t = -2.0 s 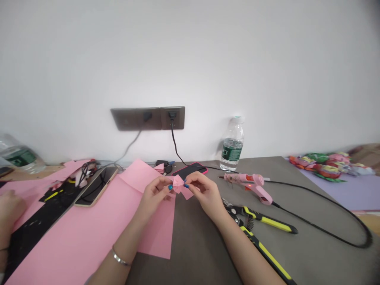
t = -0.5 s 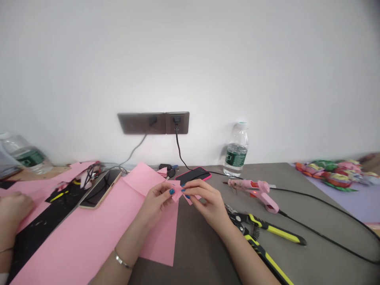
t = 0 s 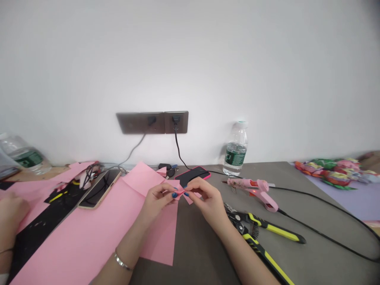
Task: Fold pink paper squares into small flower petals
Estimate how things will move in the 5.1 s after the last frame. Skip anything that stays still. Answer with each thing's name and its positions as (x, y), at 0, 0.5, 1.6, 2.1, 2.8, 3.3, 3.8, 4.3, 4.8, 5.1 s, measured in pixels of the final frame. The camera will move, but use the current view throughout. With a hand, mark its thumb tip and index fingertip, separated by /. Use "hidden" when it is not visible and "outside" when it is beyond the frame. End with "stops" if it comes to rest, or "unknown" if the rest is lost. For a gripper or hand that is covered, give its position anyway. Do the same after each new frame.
small folded pink paper petal: (180, 192) (180, 187) (180, 187) (177, 188) (163, 183) (72, 182) (58, 188) stops
creased pink paper square: (141, 178) (141, 178) (141, 178) (141, 178) (141, 178) (141, 178) (141, 178) (137, 176) (155, 179) (177, 189)
left hand: (177, 193)/(175, 193) (174, 188)/(172, 186) (174, 187)/(174, 185) (176, 189)/(173, 183) (158, 179)/(156, 179) (79, 184)/(67, 190) (87, 179)/(76, 176) (160, 191)/(162, 176) (151, 179)/(154, 176) (159, 178)/(161, 175)
right hand: (187, 190)/(185, 192) (187, 189)/(188, 191) (187, 186)/(191, 182) (184, 191)/(186, 184) (186, 185)/(186, 182) (188, 184)/(188, 181) (189, 184)/(188, 181) (187, 184)/(186, 183) (187, 186)/(184, 178) (189, 185)/(184, 179)

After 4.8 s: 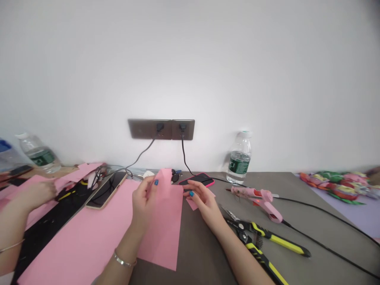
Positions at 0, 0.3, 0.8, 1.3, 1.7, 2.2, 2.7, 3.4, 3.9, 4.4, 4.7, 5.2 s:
creased pink paper square: (163, 183) (183, 193) (181, 192) (178, 191) (173, 192) (181, 188) (180, 213) (185, 222) stops
left hand: (158, 183)/(160, 179) (165, 182)/(167, 179) (170, 184)/(170, 180) (174, 185)/(177, 181) (176, 186)/(179, 180) (174, 182)/(177, 181) (176, 188)/(187, 193) (191, 208)/(179, 213) (192, 207)/(179, 213) (189, 203)/(182, 211) (183, 197)/(182, 205) (187, 202)/(182, 209)
right hand: (192, 191)/(189, 183) (194, 190)/(189, 184) (196, 187)/(190, 187) (197, 191)/(189, 180) (188, 203)/(178, 188) (198, 186)/(197, 184) (192, 192)/(193, 176) (191, 191)/(191, 196) (192, 189)/(193, 197) (193, 187)/(196, 199) stops

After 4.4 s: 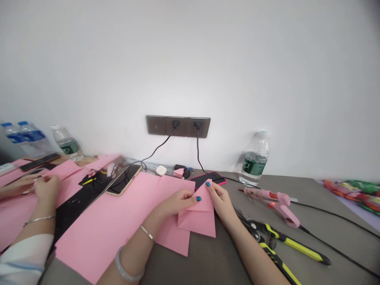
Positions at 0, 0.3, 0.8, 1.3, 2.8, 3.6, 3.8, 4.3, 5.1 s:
creased pink paper square: (199, 212) (200, 213) (200, 213) (200, 212) (199, 212) (202, 210) (204, 206) (207, 203) (207, 203)
left hand: (201, 197)/(194, 204) (195, 192)/(193, 198) (199, 196)/(193, 202) (203, 197)/(192, 206) (202, 197)/(196, 207) (200, 197)/(198, 209) (199, 195)/(201, 208) stops
right hand: (206, 182)/(208, 194) (206, 183)/(207, 195) (206, 183)/(207, 194) (205, 183)/(206, 194) (204, 183)/(206, 194) (210, 180)/(209, 191) (214, 179)/(211, 187) stops

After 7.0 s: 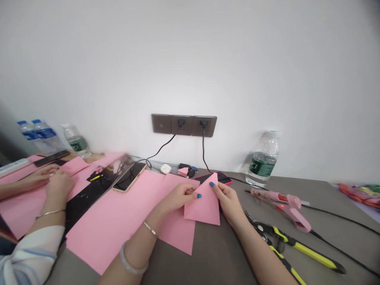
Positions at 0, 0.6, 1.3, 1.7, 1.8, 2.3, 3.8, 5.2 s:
creased pink paper square: (204, 203) (201, 205) (200, 201) (205, 194) (205, 194) (203, 195) (203, 198) (206, 206)
left hand: (203, 192)/(201, 198) (203, 194)/(193, 199) (203, 191)/(193, 198) (199, 185)/(199, 195) (198, 184)/(199, 195) (198, 184)/(202, 192) (201, 188)/(191, 199) (203, 193)/(189, 201)
right hand: (210, 184)/(204, 184) (205, 187)/(207, 193) (204, 187)/(204, 190) (209, 182)/(204, 181) (211, 181)/(206, 179) (210, 183)/(203, 179) (207, 184)/(200, 182) (207, 184)/(203, 185)

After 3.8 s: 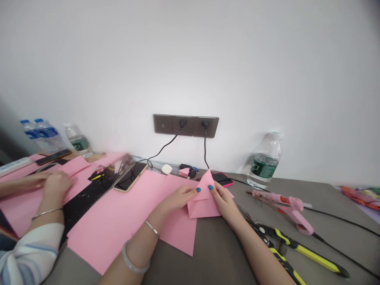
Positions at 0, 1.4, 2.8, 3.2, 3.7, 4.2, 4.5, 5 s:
creased pink paper square: (204, 199) (207, 207) (206, 209) (207, 212) (206, 214) (206, 210) (211, 208) (205, 209)
left hand: (202, 189)/(192, 200) (205, 194)/(190, 201) (205, 192)/(192, 201) (208, 195)/(193, 203) (208, 194)/(192, 201) (206, 195)/(191, 200) (205, 196)/(189, 201) (201, 196)/(185, 201)
right hand: (208, 185)/(201, 183) (208, 185)/(204, 186) (206, 189)/(203, 188) (206, 187)/(205, 190) (206, 188)/(203, 191) (213, 182)/(207, 184) (219, 179)/(211, 181) (218, 180)/(210, 181)

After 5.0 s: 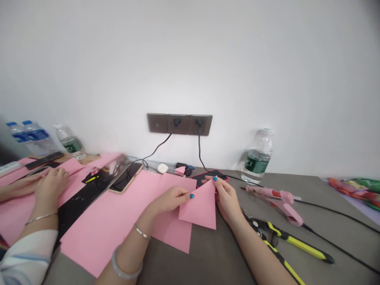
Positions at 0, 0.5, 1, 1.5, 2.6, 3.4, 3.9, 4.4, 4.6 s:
small folded pink paper petal: (94, 171) (94, 171) (94, 171) (94, 171) (94, 171) (120, 157) (128, 149) (197, 182) (200, 181)
creased pink paper square: (201, 207) (199, 197) (201, 196) (199, 208) (200, 220) (199, 210) stops
left hand: (197, 194)/(181, 200) (195, 197)/(186, 199) (190, 191)/(176, 198) (198, 197)/(181, 200) (200, 195)/(189, 205) (128, 157)/(126, 151) (135, 151)/(126, 140) (196, 176)/(195, 176) (200, 181)/(196, 176)
right hand: (213, 178)/(205, 179) (207, 180)/(203, 189) (209, 180)/(210, 190) (205, 182)/(205, 191) (203, 183)/(208, 196) (208, 179)/(212, 194) (206, 179)/(207, 190) (201, 188)/(197, 180) (206, 185)/(201, 182)

